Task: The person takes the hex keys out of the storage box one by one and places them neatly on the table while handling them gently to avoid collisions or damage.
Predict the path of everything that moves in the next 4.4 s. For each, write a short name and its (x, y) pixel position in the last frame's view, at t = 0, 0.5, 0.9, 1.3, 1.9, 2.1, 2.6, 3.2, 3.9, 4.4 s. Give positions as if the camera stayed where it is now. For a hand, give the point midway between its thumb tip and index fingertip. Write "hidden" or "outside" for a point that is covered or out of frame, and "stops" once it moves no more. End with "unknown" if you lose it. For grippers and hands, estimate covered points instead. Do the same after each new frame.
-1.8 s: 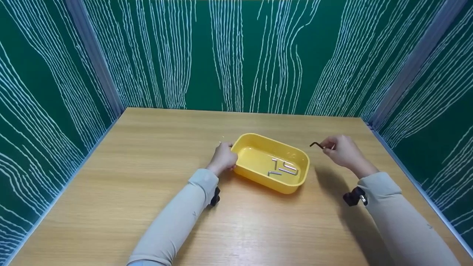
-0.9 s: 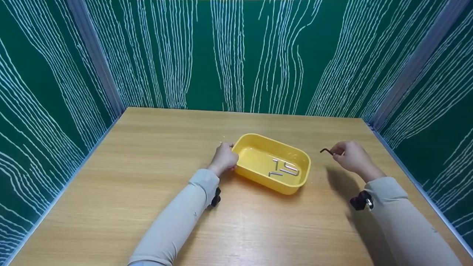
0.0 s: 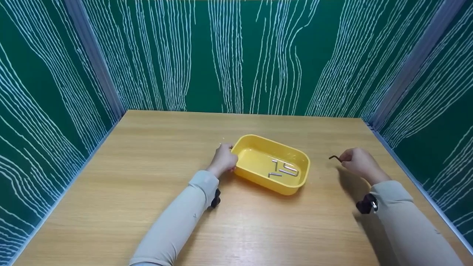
black hex key: (338, 159) (343, 164) (346, 166) (347, 167) (346, 168) (350, 171) stops
right hand: (351, 161) (356, 166) (360, 169) (361, 170) (360, 166) (357, 165) (351, 159) (340, 155) (334, 153) (324, 152)

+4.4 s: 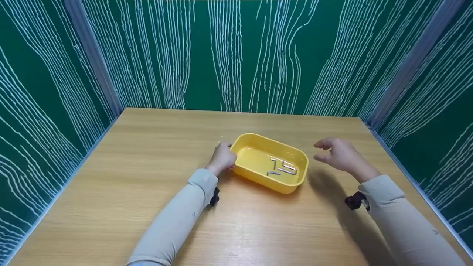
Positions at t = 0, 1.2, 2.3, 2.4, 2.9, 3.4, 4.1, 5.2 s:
long silver hex key: (287, 171) (287, 171) (287, 171) (287, 171) (287, 171) hidden hidden (289, 157)
right hand: (323, 151) (302, 159) (291, 167) (291, 167) (290, 170) (291, 170) (291, 170) (296, 158)

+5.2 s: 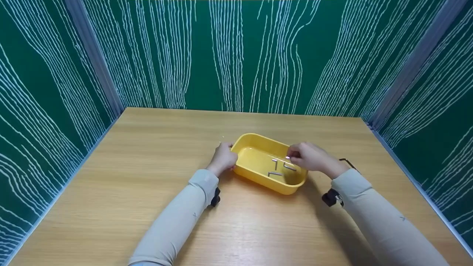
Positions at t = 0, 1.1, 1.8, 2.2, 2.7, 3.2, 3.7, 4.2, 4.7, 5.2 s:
long silver hex key: (290, 158) (307, 153) (311, 153) (315, 155) (323, 160) (319, 157) (321, 159) (329, 162) (333, 165) (337, 165)
right hand: (297, 158) (312, 153) (318, 154) (321, 154) (323, 155) (327, 156) (331, 159) (340, 161) (343, 163) (349, 164)

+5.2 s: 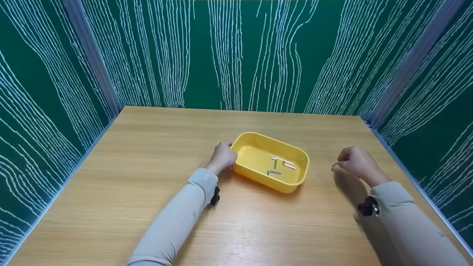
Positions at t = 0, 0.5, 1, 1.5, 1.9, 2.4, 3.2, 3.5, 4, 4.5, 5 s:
long silver hex key: (337, 163) (341, 167) (341, 170) (343, 170) (343, 170) stops
right hand: (348, 162) (352, 167) (355, 170) (357, 171) (358, 173) (357, 175) (345, 157) (338, 153) (326, 152) (314, 153) (304, 156)

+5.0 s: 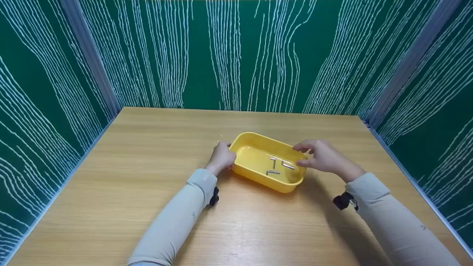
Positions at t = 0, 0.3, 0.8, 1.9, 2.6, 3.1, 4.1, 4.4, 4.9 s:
short silver hex key: (273, 172) (273, 172) (273, 172) (273, 172) (270, 171) (272, 168) (275, 163) (275, 162) (282, 155)
right hand: (303, 156) (299, 159) (291, 161) (278, 170) (274, 173) (277, 173) (285, 164) (287, 161) (293, 156)

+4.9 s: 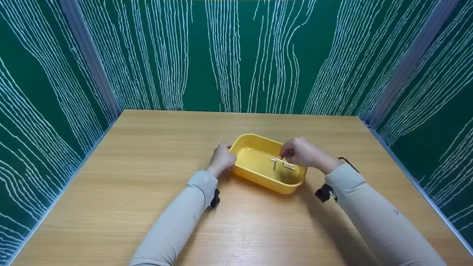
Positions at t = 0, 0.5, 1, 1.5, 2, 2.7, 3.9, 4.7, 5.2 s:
short silver hex key: (283, 156) (291, 152) (298, 151) (302, 152) (305, 153) (314, 155) (330, 165) (336, 176) (337, 177)
right hand: (293, 157) (300, 153) (307, 152) (312, 153) (315, 153) (325, 155) (340, 165) (347, 174) (346, 176)

